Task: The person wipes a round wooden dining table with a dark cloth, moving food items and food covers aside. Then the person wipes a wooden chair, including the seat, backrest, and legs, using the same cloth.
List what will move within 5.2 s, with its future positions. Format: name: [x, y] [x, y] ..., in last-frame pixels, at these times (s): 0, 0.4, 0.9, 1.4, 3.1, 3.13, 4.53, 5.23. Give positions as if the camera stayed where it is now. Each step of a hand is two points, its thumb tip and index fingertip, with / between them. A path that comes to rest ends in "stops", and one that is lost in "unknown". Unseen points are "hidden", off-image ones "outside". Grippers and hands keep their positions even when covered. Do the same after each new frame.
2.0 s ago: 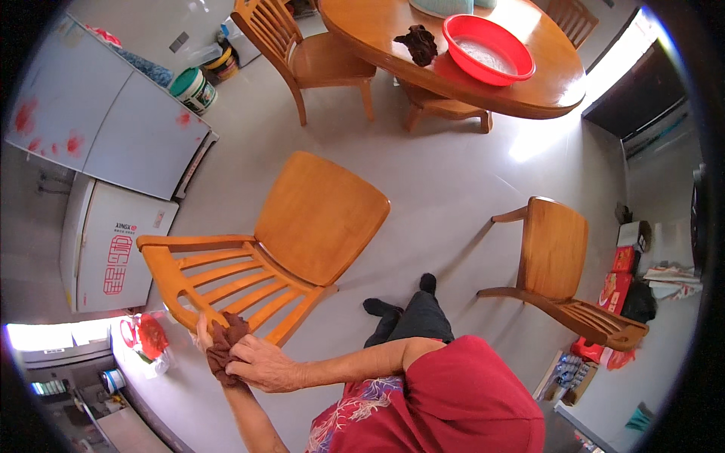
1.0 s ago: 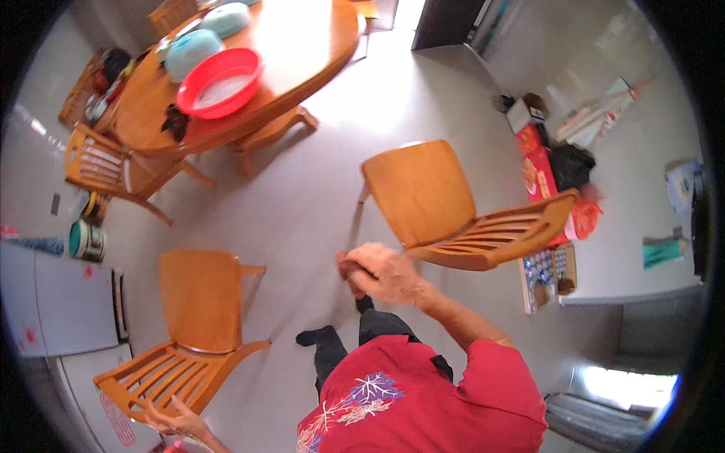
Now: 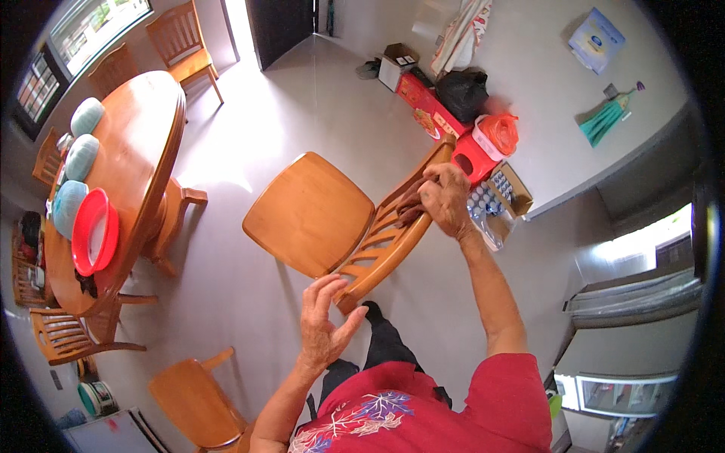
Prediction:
brown cleaning cloth: [412, 202] [418, 172] [427, 176] [437, 181] [380, 226] [379, 228] [387, 215] [369, 251]
left hand: [355, 307]/[342, 286] [346, 303]/[342, 283] [336, 291]/[331, 260] [365, 275]/[346, 248] [355, 297]/[329, 299] [353, 299]/[328, 298] [361, 297]/[334, 285] [352, 287]/[342, 275]
right hand: [421, 194]/[423, 192] [426, 166]/[429, 168] [338, 295]/[339, 288] [442, 202]/[442, 198] [369, 225]/[367, 231] [371, 226]/[368, 231] [369, 226]/[378, 223] [354, 261]/[356, 258]

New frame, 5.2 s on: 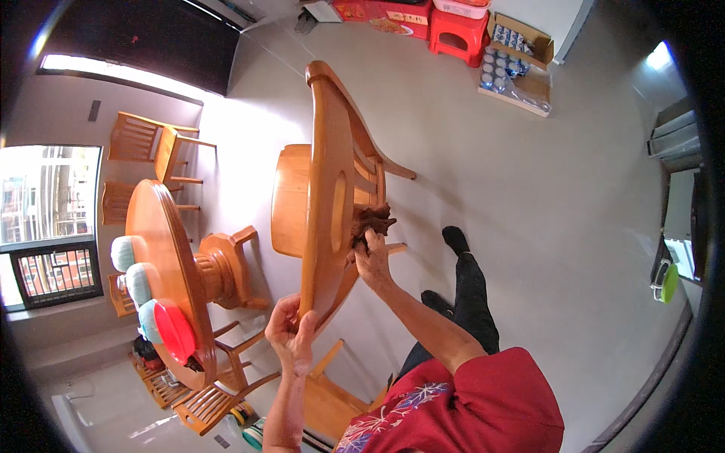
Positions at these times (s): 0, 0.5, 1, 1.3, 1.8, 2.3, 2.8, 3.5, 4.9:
brown cleaning cloth: [372, 221] [350, 292] [376, 245] [373, 258] [326, 299] [318, 216] [338, 124] hidden [370, 130]
left hand: [312, 312]/[303, 300] [312, 306]/[301, 290] [318, 315]/[303, 298] [325, 310]/[312, 295] [265, 309]/[285, 270] [326, 292]/[318, 273] [330, 304]/[311, 288] [251, 365]/[246, 315] [314, 183]/[297, 203]
right hand: [360, 242]/[360, 237] [336, 317]/[338, 302] [365, 253]/[369, 244] [362, 270]/[360, 268] [325, 342]/[323, 325] [309, 209]/[317, 193] [319, 114]/[331, 106] [308, 335]/[291, 330] [372, 163]/[375, 170]

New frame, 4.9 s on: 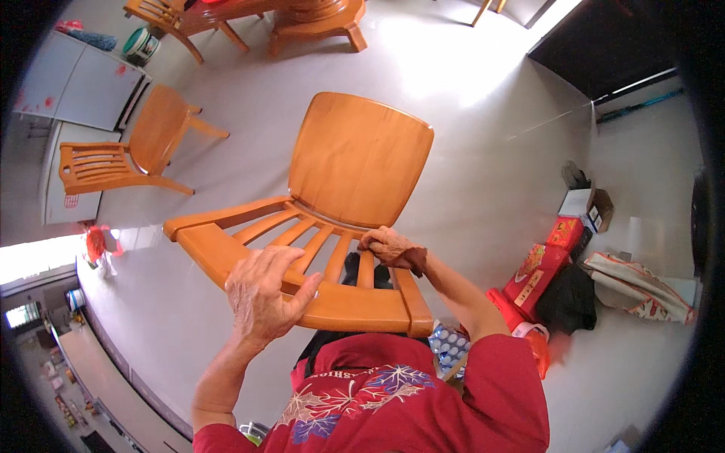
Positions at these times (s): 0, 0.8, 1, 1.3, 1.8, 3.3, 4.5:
brown cleaning cloth: [406, 257] [359, 288] [293, 279] [316, 243] [311, 271] [291, 216] [346, 241]
left hand: [314, 277]/[297, 255] [266, 254]/[254, 243] [265, 255]/[256, 244] [259, 270]/[256, 256] [216, 270]/[197, 267] [235, 290]/[206, 296] [234, 291]/[205, 296]
right hand: [371, 250]/[365, 250] [356, 290]/[343, 292] [307, 293]/[294, 290] [320, 243]/[313, 237] [308, 266]/[300, 263] [301, 224]/[287, 216] [363, 247]/[339, 240]

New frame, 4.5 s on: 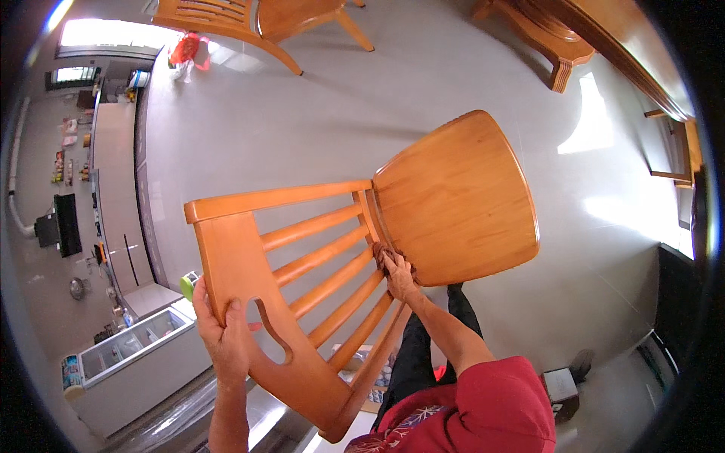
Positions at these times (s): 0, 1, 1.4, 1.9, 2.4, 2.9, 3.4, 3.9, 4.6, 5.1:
brown cleaning cloth: [384, 256] [393, 272] [376, 184] [411, 266] [380, 243] [406, 272] [397, 293] [339, 396] [388, 297] [488, 189]
left hand: [232, 298]/[206, 273] [230, 300]/[204, 275] [229, 300]/[202, 275] [229, 299]/[201, 276] [228, 298]/[203, 272] [230, 293]/[205, 267] [234, 284]/[212, 257] [239, 280]/[221, 249] [235, 277]/[217, 246] [227, 296]/[204, 274]
right hand: [392, 274]/[380, 251] [400, 289]/[391, 267] [387, 215]/[375, 200] [414, 286]/[407, 279] [385, 260]/[382, 247] [407, 287]/[405, 276] [399, 305]/[397, 304] [349, 409]/[337, 400] [388, 310]/[384, 298] [476, 216]/[476, 205]

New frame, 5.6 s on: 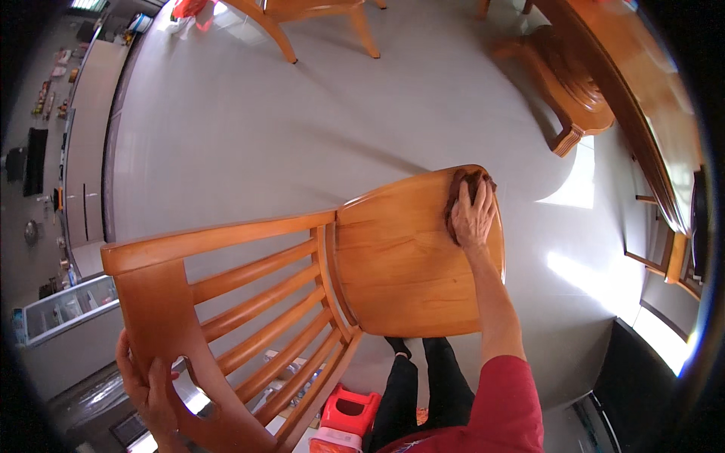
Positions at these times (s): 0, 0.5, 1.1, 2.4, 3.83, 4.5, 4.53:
brown cleaning cloth: [468, 193] [350, 227] [340, 245] [486, 286] [419, 280] [340, 223] [339, 225]
left hand: [154, 356]/[131, 328] [156, 360]/[129, 332] [151, 358]/[124, 330] [137, 335]/[116, 308] [145, 339]/[123, 305] [152, 358]/[128, 329] [152, 359]/[128, 330]
right hand: [456, 202]/[460, 185] [347, 262]/[340, 243] [341, 278]/[333, 262] [484, 282]/[497, 273] [421, 299]/[426, 283] [343, 250]/[336, 232] [341, 256]/[335, 238]

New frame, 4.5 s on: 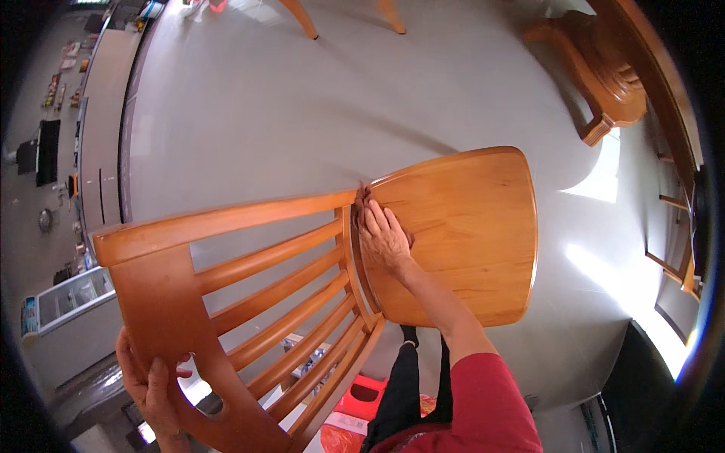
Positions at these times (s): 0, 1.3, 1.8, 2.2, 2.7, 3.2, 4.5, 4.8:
brown cleaning cloth: [366, 204] [182, 189] [211, 384] [281, 418] [334, 351] [531, 242] [470, 141] [483, 149]
wooden slat-back chair: [360, 260] [360, 260] [360, 260] [360, 260] [360, 260] [362, 263] [298, 181] [297, 173]
left hand: [156, 354]/[131, 321] [159, 338]/[146, 303] [121, 348]/[142, 299] [190, 335]/[181, 298] [180, 327]/[180, 302] [183, 342]/[186, 343] [117, 219]/[116, 219] [114, 214]/[116, 219]
right hand: [367, 238]/[361, 218] [187, 227]/[187, 199] [238, 419]/[219, 406] [302, 439]/[294, 428] [350, 370]/[345, 361] [518, 244]/[528, 238] [454, 141]/[470, 147] [465, 162]/[484, 155]

